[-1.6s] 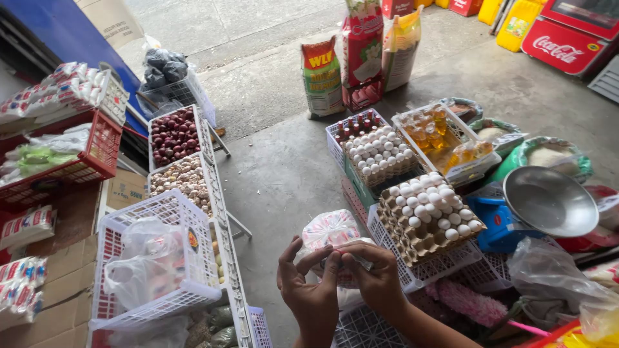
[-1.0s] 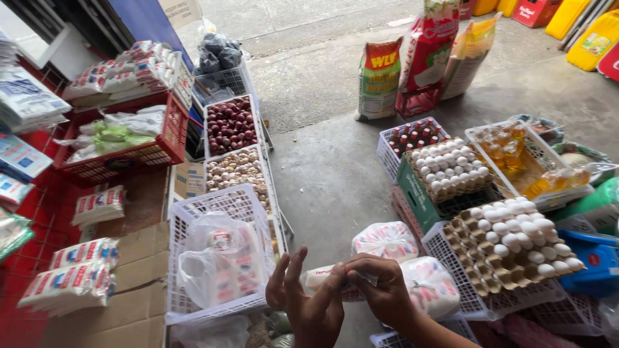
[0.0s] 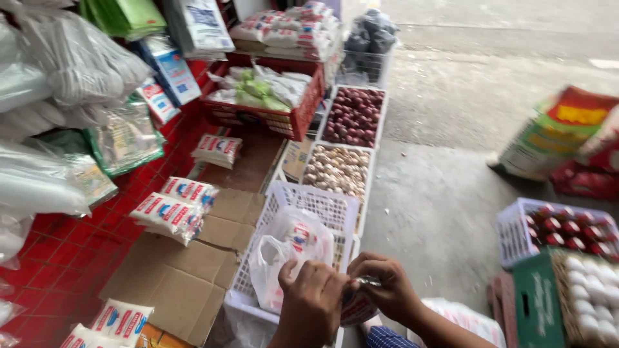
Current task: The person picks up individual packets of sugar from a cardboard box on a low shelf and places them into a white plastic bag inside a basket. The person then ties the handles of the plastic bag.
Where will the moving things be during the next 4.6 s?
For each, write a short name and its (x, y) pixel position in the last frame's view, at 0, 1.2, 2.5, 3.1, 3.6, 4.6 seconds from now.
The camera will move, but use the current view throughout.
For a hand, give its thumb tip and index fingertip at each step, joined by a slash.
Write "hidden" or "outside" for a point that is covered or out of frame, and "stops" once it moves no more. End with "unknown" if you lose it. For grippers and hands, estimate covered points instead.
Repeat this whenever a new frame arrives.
white sugar packet with red label: (356, 303) (308, 271) (306, 252) (287, 222) hidden hidden
white sugar packet with red label: (217, 148) (217, 148) (217, 148) (217, 148) (209, 156) (243, 198)
white plastic bag with handles: (290, 256) (279, 250) (272, 250) (273, 247) (263, 240) (286, 245)
left hand: (343, 289)/(343, 280) (311, 263)/(303, 262) (314, 248)/(301, 242) (267, 212)/(266, 212) (258, 207)/(258, 209) (227, 214)/(234, 205)
right hand: (351, 284)/(357, 283) (304, 216)/(307, 211) (300, 208)/(274, 207) (259, 190)/(255, 176) (214, 160)/(223, 166) (264, 196)/(273, 191)

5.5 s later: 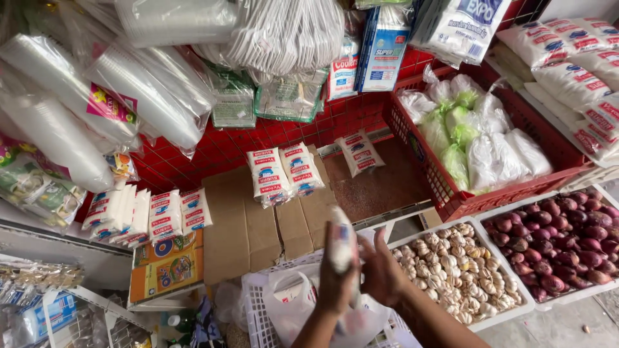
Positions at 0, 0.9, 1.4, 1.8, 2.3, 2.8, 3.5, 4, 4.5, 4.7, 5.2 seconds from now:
white sugar packet with red label: (340, 246) (374, 246) (359, 246) (316, 265) (320, 271) (328, 282) (331, 293) (337, 293) (336, 291) (333, 288) (333, 274)
white plastic bag with handles: (319, 307) (319, 307) (319, 307) (319, 307) (319, 307) (316, 300) (306, 292) (319, 306) (321, 308) (322, 305) (320, 296)
left hand: (358, 257)/(332, 227) (339, 261)/(329, 233) (377, 281)/(348, 233) (282, 262)/(294, 245) (300, 265)/(301, 259) (316, 284)/(315, 282) (316, 301)/(329, 295) (345, 305)/(323, 309) (333, 302)/(319, 287) (338, 302)/(324, 285) (325, 278)/(326, 280)
right hand: (378, 233)/(359, 239) (393, 221)/(358, 217) (387, 239)/(352, 235) (339, 250)/(351, 222) (352, 283)/(361, 247) (367, 262)/(367, 254) (352, 287)/(345, 257) (362, 290)/(349, 264) (356, 288)/(346, 268) (348, 279)/(349, 268) (343, 177)/(368, 153)

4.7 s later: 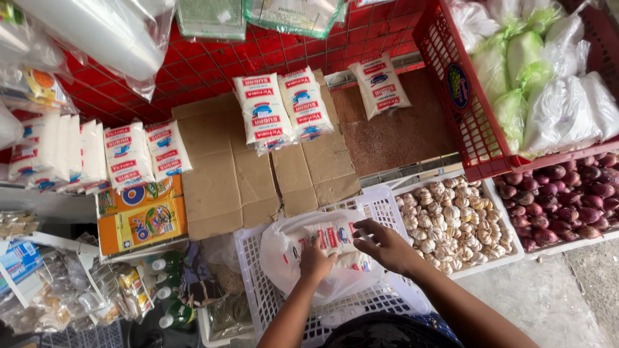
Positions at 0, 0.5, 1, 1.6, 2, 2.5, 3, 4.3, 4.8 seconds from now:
white sugar packet with red label: (380, 85) (374, 76) (369, 65) (362, 163) (372, 237) (404, 196) (414, 223) (469, 197) (431, 231)
white plastic bag with handles: (319, 258) (319, 248) (317, 224) (324, 248) stops
left hand: (334, 253)/(320, 235) (326, 236)/(326, 238) (319, 216)/(320, 218) (347, 202)/(317, 170) (343, 194)/(329, 157) (360, 208)/(387, 182) (369, 235)/(392, 212) (367, 212)/(362, 198) (413, 208)/(401, 168)
right hand: (355, 244)/(354, 228) (352, 118)/(386, 88) (355, 100)/(369, 61) (395, 177)/(350, 168) (380, 251)/(357, 214) (379, 242)/(386, 201) (432, 124)/(437, 117) (490, 181)/(468, 162) (431, 203)/(418, 187)

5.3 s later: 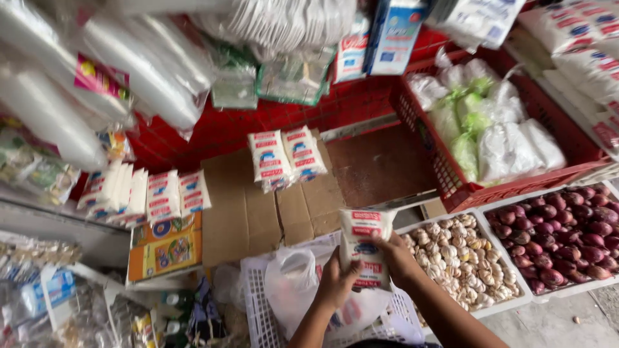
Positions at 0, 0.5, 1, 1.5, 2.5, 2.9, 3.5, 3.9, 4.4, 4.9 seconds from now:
white sugar packet with red label: (367, 247) (349, 267) (332, 289) (320, 317) (309, 302) (309, 296) (313, 289) (309, 292) hidden hidden
white plastic bag with handles: (324, 293) (324, 295) (317, 301) (313, 302) (306, 294) (306, 292) (310, 291) (312, 294) (319, 299) (322, 294)
left hand: (363, 261)/(359, 249) (323, 284)/(313, 266) (294, 318)/(290, 323) (280, 324)/(268, 326) (269, 317)/(274, 328) (271, 316)/(275, 326) (267, 319)/(274, 329) (268, 320)/(272, 322) (265, 319)/(269, 324) (272, 310)/(274, 301)
right hand: (374, 232)/(368, 230) (351, 257)/(354, 266) (319, 281)/(331, 282) (307, 321)/(319, 313) (299, 290)/(299, 283) (295, 289)/(299, 284) (295, 314)/(294, 299) (314, 326)/(294, 298) (366, 322)/(365, 284) (372, 289)/(382, 262)

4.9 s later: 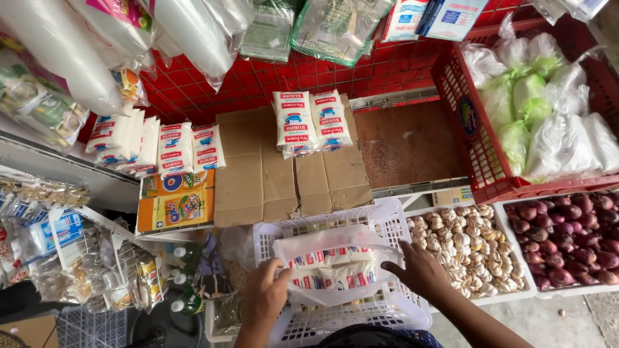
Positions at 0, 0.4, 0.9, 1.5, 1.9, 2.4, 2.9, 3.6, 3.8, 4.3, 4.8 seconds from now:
white sugar packet with red label: (293, 119) (293, 119) (293, 119) (293, 119) (293, 119) (293, 119) (292, 112) (328, 159) (372, 193) (356, 215) (379, 224)
left hand: (283, 275)/(286, 266) (331, 266)/(346, 258) (311, 267)/(311, 250) (267, 265)/(273, 279) (282, 269)/(287, 279) (296, 250)/(272, 244) (301, 121)/(265, 118) (330, 174)/(316, 169) (359, 223)/(344, 199) (346, 239)/(344, 218) (393, 228)/(379, 186)
right hand: (384, 265)/(398, 240) (341, 277)/(342, 270) (365, 278)/(364, 271) (373, 254)/(370, 263) (375, 253)/(377, 268) (373, 249)/(374, 245) (386, 238)/(384, 239) (368, 223)/(376, 200) (343, 244)/(343, 191) (416, 167)/(375, 169) (381, 219)/(361, 218)

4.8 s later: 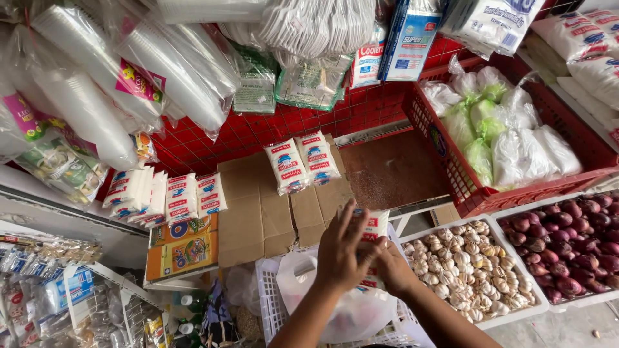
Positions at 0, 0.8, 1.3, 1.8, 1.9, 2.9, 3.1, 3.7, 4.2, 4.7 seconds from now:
white sugar packet with red label: (369, 246) (349, 255) (353, 282) (356, 287) (356, 288) (340, 311) (327, 326) (320, 332) (323, 332) (328, 328)
left hand: (380, 246)/(362, 210) (334, 227)/(330, 230) (331, 288)/(317, 268) (294, 318)/(285, 316) (288, 321)/(284, 317) outside/(293, 322) outside/(295, 321) (301, 343)/(297, 314) (303, 332)/(298, 305) (306, 331)/(300, 307)
right hand: (373, 243)/(356, 244) (355, 263)/(348, 247) (364, 273)/(357, 285) (366, 278)/(358, 287) (367, 281)/(358, 290) (345, 313)/(344, 311) (334, 323)/(332, 317) (325, 327)/(320, 323) (325, 324)/(320, 316) (334, 321)/(323, 308)

